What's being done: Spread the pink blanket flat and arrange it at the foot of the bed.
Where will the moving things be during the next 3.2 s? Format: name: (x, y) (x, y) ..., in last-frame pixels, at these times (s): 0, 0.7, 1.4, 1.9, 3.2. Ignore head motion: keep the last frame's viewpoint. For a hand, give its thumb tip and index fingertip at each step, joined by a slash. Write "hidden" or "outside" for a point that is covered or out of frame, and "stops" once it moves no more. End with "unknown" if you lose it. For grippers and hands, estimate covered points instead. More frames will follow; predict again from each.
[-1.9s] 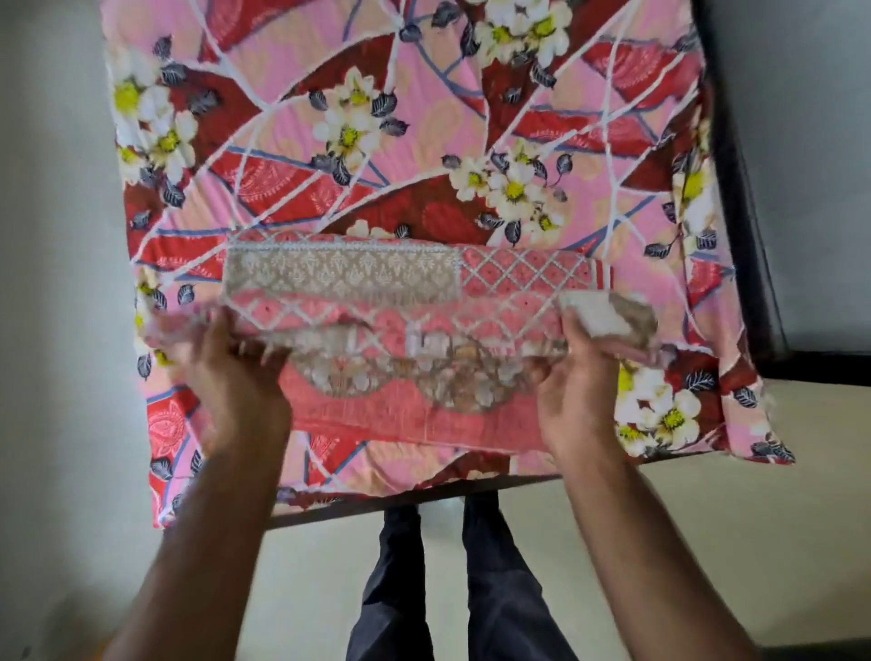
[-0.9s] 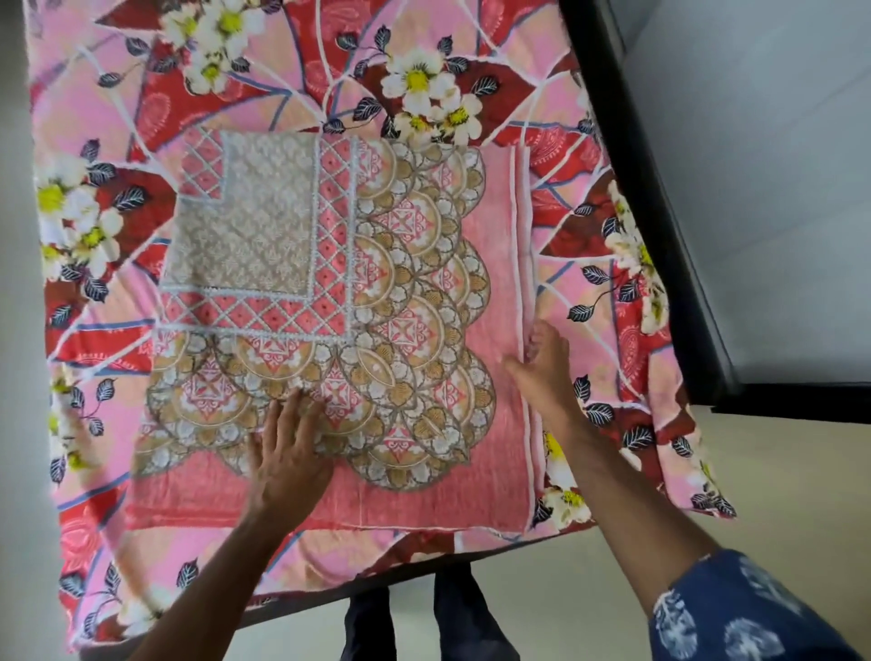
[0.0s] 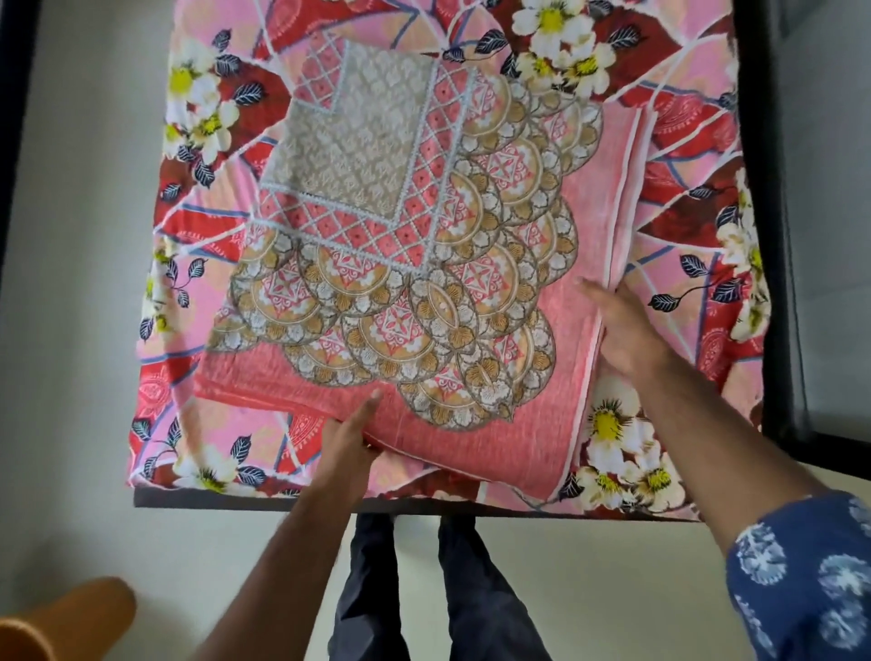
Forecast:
pink patterned blanket: (425, 273) (404, 307) (399, 348) (383, 396) (413, 371)
left hand: (386, 396)/(379, 402) (196, 343)/(228, 332) (274, 461)/(247, 443) (179, 466)/(144, 443) (465, 382)/(464, 362)
right hand: (570, 280)/(575, 275) (605, 389)/(607, 367) (628, 358)/(640, 373) (583, 544)/(586, 548) (550, 425)/(560, 403)

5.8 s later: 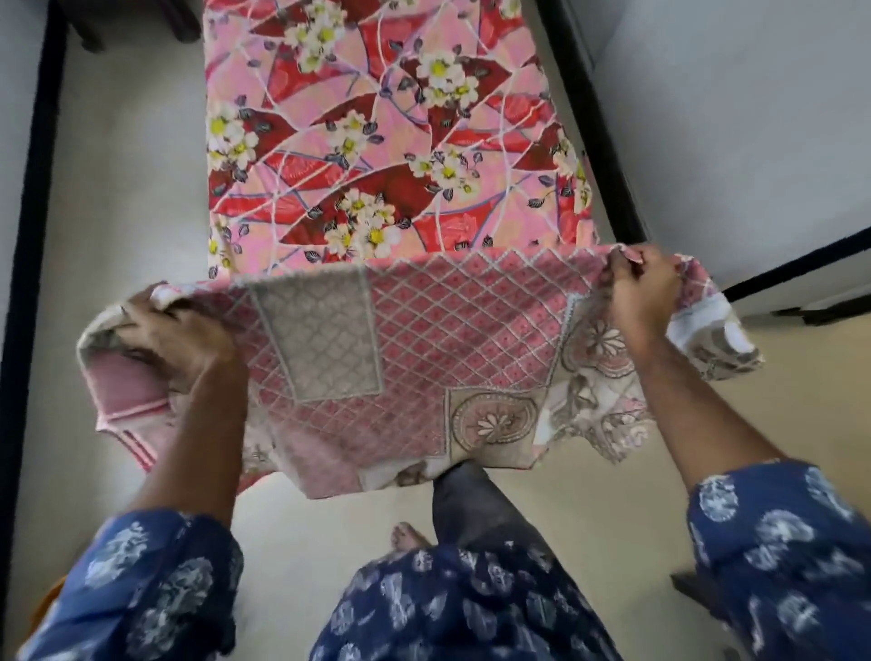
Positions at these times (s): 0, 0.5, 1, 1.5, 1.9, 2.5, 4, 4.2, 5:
pink patterned blanket: (429, 361) (423, 270) (398, 262) (322, 271) (294, 280) (247, 293) (292, 307) (342, 304) (409, 302)
right hand: (615, 249)/(618, 247) (459, 313)/(460, 282) (386, 305)/(384, 274) (306, 315)/(297, 285) (278, 322)/(254, 295) (184, 372)/(213, 375) (314, 415)/(306, 402) (360, 409)/(345, 396) (400, 393)/(382, 411)

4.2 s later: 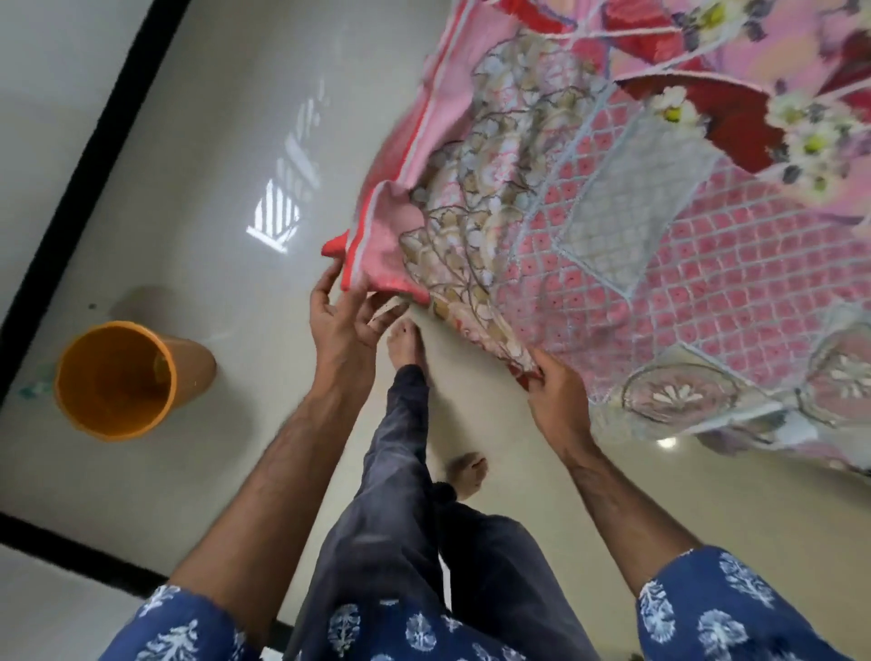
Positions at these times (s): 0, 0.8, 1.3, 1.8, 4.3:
pink patterned blanket: (640, 259) (837, 353) (780, 293) (851, 395) outside
left hand: (375, 279)/(355, 269) (669, 321)/(639, 316) (652, 247)/(663, 248) (690, 415)/(690, 422) unknown
right hand: (537, 383)/(525, 354) (674, 441)/(619, 439) (801, 397)/(786, 388) outside unknown

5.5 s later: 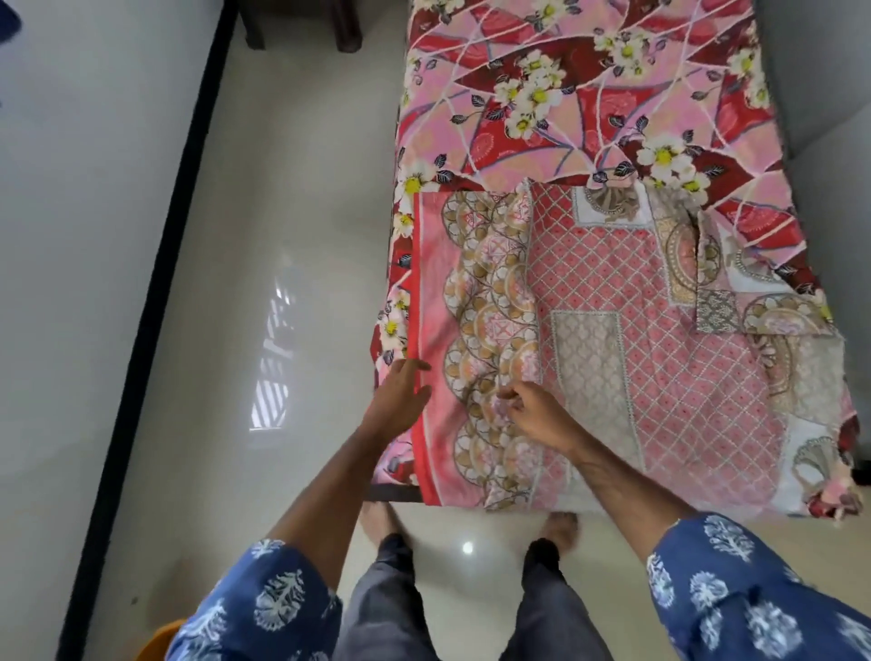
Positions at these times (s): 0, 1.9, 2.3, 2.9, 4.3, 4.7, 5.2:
pink patterned blanket: (619, 354) (573, 330) (557, 345) (501, 350) (528, 352) (549, 345) (549, 345)
left hand: (424, 389)/(424, 369) (421, 186)/(427, 172) (390, 219)/(400, 203) (342, 213)/(340, 202) (385, 293)/(415, 294) (415, 356)/(445, 350) (467, 444)/(501, 423)
right hand: (506, 407)/(501, 396) (441, 357)/(432, 336) (417, 491)/(417, 479) (300, 473)/(308, 469) (400, 391)/(425, 392) (409, 419)/(445, 436) (481, 545)/(509, 523)

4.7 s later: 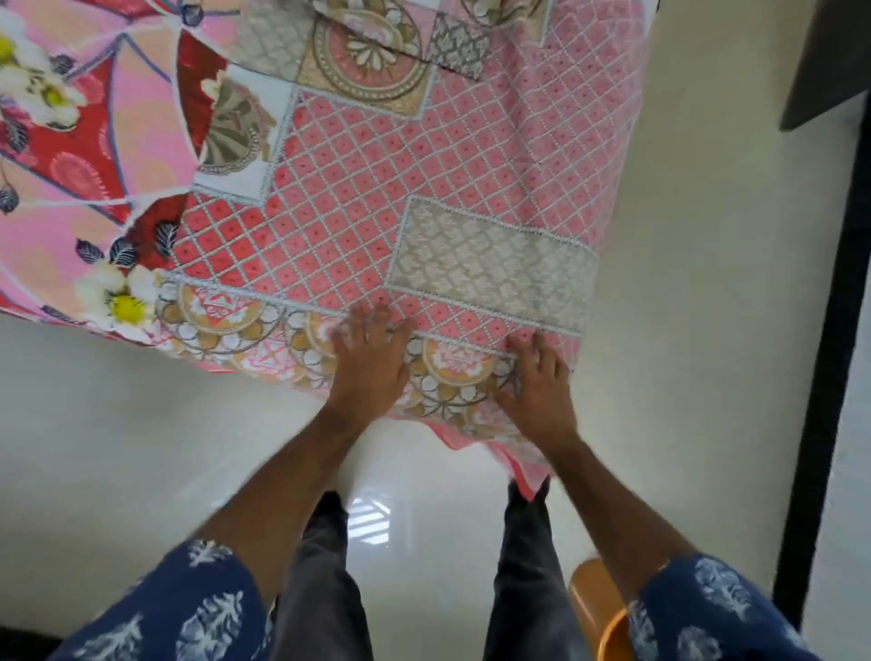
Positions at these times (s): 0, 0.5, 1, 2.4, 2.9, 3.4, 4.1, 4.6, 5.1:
pink patterned blanket: (415, 198) (415, 198) (415, 198) (425, 213) (445, 201) (438, 196) (460, 139) (463, 105) (424, 154)
left hand: (405, 364)/(406, 321) (532, 324)/(515, 276) (552, 191)/(514, 166) (546, 20)/outside (542, 6)/outside outside outside outside outside
right hand: (488, 390)/(511, 348) (642, 337)/(623, 299) (662, 145)/(637, 121) outside outside outside outside outside outside

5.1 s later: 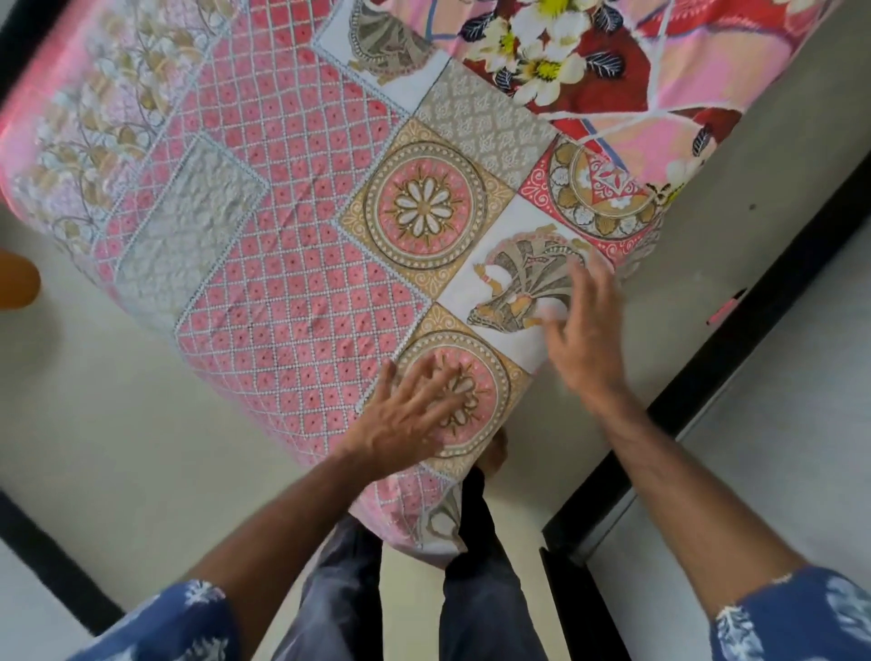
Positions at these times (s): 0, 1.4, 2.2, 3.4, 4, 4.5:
pink patterned blanket: (306, 245) (306, 245) (306, 245) (257, 148) (207, 121) (176, 105)
left hand: (445, 445)/(463, 387) (91, 191)/(41, 119) (46, 137)/(48, 80) outside outside outside/(91, 20)
right hand: (542, 304)/(570, 258) (186, 190)/(213, 132) (184, 179)/(249, 156) outside (95, 42)/(133, 38) outside/(28, 125)

